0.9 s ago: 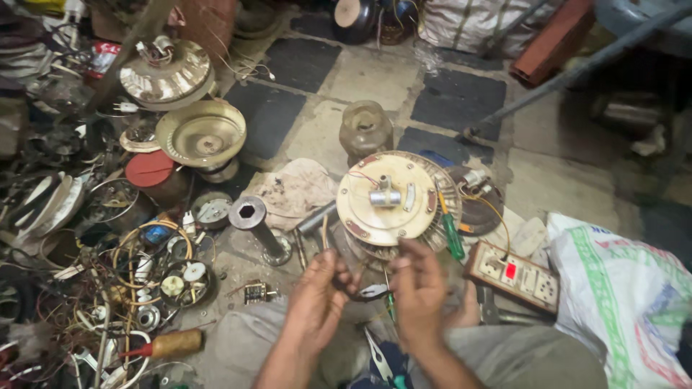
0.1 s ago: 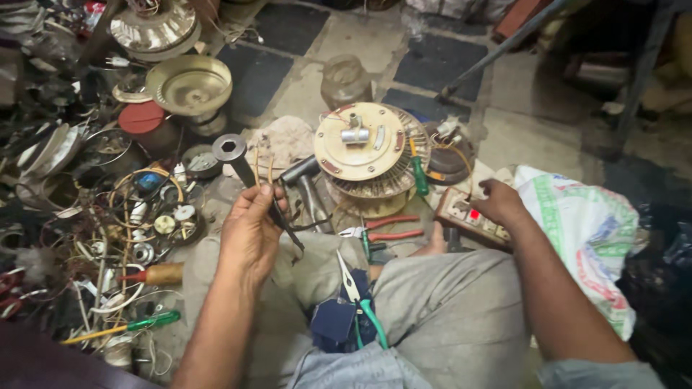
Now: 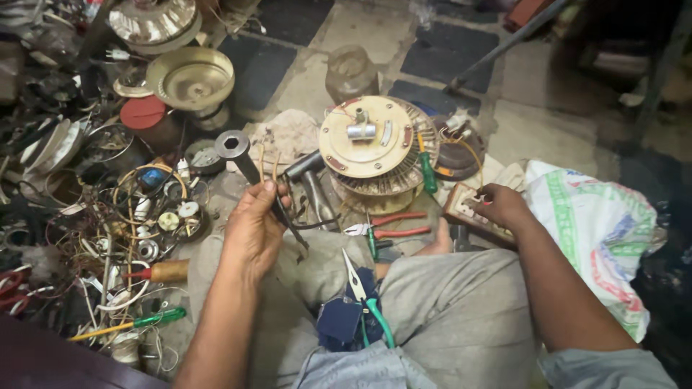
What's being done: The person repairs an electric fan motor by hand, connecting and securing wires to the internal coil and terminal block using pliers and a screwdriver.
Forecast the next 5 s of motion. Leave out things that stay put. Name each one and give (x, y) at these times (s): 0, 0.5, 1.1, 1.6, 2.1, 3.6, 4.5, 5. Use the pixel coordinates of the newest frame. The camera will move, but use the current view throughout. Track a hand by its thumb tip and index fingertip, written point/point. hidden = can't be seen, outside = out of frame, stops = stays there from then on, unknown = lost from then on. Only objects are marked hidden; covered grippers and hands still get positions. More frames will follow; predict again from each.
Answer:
black and yellow test leads: (275, 202) (282, 184) (270, 171) stops
left hand: (269, 184)/(269, 184) (276, 162)/(278, 164) (341, 155)/(318, 131) (365, 130)/(343, 117) (354, 134)/(344, 91) (369, 138)/(378, 124) (366, 141)/(376, 126) (376, 135)/(372, 136)
right hand: (469, 208)/(483, 191) (492, 186)/(501, 188) (367, 242)/(364, 236) (375, 236)/(375, 228) (372, 246)/(372, 244) (392, 138)/(392, 145) (387, 141)/(391, 139) (383, 142)/(388, 142)

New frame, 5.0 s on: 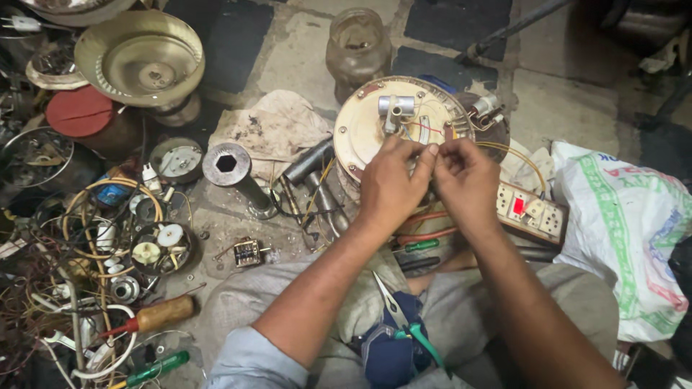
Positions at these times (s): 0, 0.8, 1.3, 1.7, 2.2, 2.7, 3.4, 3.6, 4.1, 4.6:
left hand: (433, 152)/(424, 149) (406, 158)/(394, 139) (406, 161)/(400, 150) (391, 152)/(391, 147) (394, 152)/(391, 145) (383, 144)/(377, 130) (373, 137)/(381, 95) (374, 139)/(381, 97) (376, 139)/(381, 93) (382, 139)/(386, 88)
right hand: (434, 154)/(439, 153) (428, 156)/(428, 155) (412, 145)/(410, 163) (407, 140)/(407, 150) (410, 137)/(411, 145) (412, 135)/(414, 136) stops

